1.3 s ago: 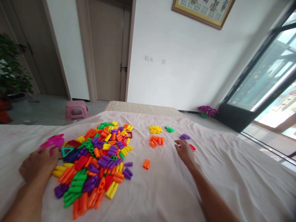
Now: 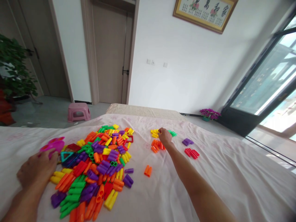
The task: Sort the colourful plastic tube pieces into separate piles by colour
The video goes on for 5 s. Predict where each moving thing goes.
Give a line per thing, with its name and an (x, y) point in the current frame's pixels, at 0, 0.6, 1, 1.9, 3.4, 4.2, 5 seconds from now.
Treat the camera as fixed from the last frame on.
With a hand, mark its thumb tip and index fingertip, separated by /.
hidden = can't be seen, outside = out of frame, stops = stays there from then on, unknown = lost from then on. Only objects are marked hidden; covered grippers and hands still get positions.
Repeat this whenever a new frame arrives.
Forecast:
yellow tube piece: hidden (126, 156) (128, 157) (153, 132) hidden hidden hidden
yellow tube piece: hidden hidden hidden (126, 161) (132, 150) (156, 131) hidden
yellow tube piece: hidden hidden hidden hidden hidden (128, 146) (139, 136)
right hand: (160, 133)/(159, 132) (130, 154)/(130, 151) (128, 161)/(128, 156) (153, 132)/(152, 131) (131, 152)/(130, 150) (158, 134)/(154, 132) (140, 139)/(139, 138)

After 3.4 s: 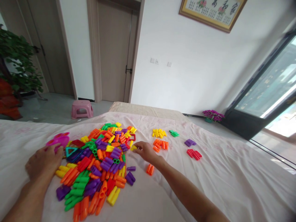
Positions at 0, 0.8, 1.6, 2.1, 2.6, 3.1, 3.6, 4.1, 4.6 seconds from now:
yellow tube piece: (134, 148) (158, 131) hidden hidden hidden hidden hidden hidden hidden
yellow tube piece: hidden (130, 144) (141, 135) (151, 134) (160, 133) hidden hidden hidden hidden
yellow tube piece: hidden (133, 130) (133, 130) (133, 130) (133, 130) (133, 130) (134, 131) (166, 130) (165, 133)
right hand: (134, 150)/(133, 148) (160, 133)/(156, 131) (142, 138)/(142, 137) unknown

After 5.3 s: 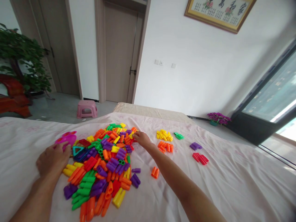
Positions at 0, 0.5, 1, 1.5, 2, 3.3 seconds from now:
yellow tube piece: (132, 135) (151, 131) (168, 135) hidden hidden hidden
left hand: (69, 144)/(63, 146) (69, 144)/(63, 146) (70, 145)/(63, 146) (70, 144)/(64, 145) (70, 144)/(62, 146) (70, 151)/(61, 149)
right hand: (133, 136)/(133, 138) (153, 133)/(152, 130) (171, 136)/(171, 136) (147, 137)/(145, 135) (131, 142)/(131, 139) (166, 157)/(163, 155)

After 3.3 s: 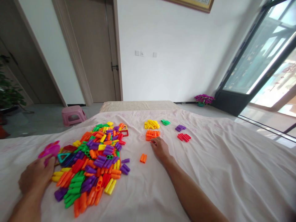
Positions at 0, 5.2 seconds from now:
right hand: (152, 143)/(150, 142) (159, 139)/(158, 131)

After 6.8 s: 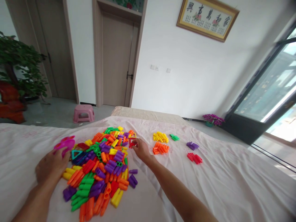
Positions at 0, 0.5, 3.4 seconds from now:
red tube piece: (132, 144) (161, 148) (160, 153)
right hand: (134, 146)/(132, 143) (161, 148)/(157, 147) (181, 142)/(179, 142)

